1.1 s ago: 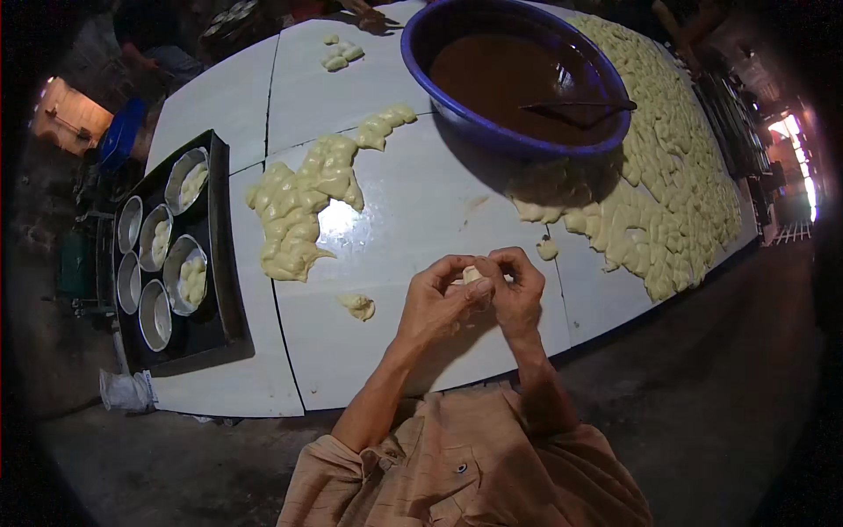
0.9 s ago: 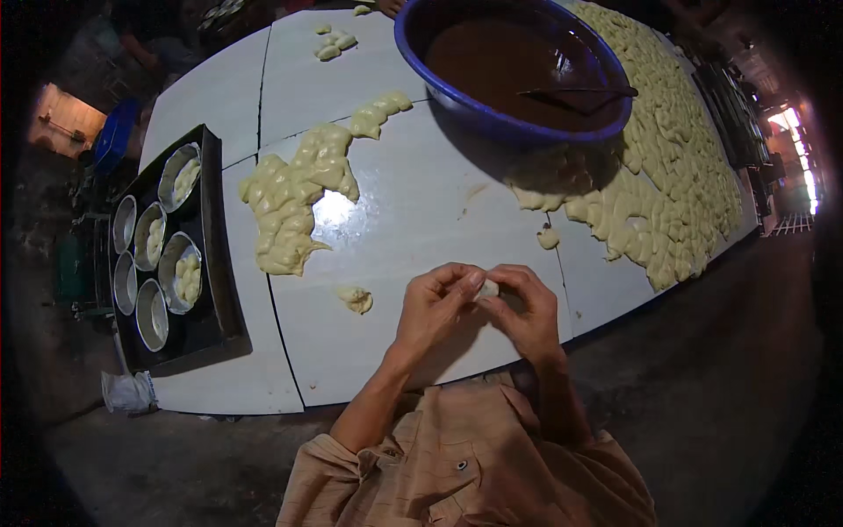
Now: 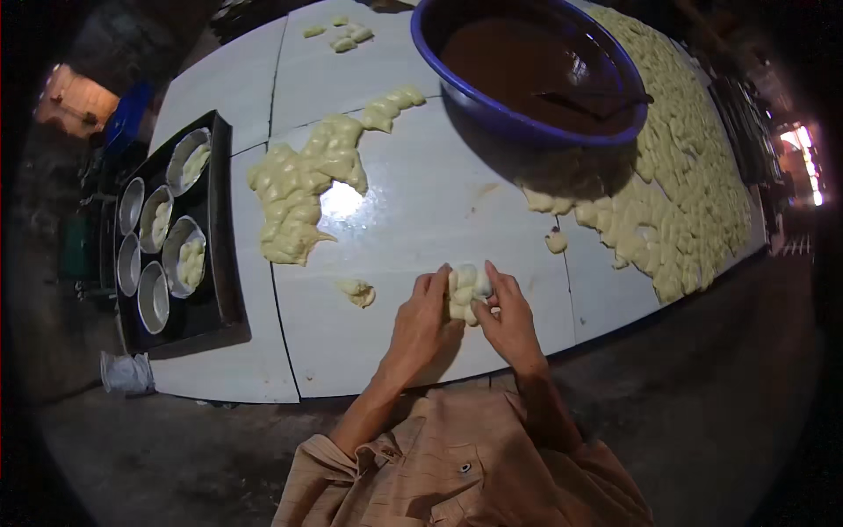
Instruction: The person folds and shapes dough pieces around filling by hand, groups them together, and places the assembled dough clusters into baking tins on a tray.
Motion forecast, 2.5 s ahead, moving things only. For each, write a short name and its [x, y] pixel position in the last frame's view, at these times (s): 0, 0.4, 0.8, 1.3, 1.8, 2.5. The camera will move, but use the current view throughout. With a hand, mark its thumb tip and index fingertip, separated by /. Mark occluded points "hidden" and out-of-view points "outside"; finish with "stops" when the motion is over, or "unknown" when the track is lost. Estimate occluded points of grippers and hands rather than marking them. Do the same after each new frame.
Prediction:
cluster of filled dough pieces: [465, 292] [416, 307] [166, 301] [161, 299] stops
left hand: [456, 320]/[443, 264] [422, 327]/[402, 267] [188, 314]/[153, 280] [179, 317]/[158, 288] [172, 318]/[153, 288] [576, 279]/[576, 257]
right hand: [475, 303]/[487, 264] [439, 307]/[429, 272] [183, 288]/[181, 263] [170, 299]/[166, 289] [413, 266]/[416, 258] [625, 268]/[624, 265]

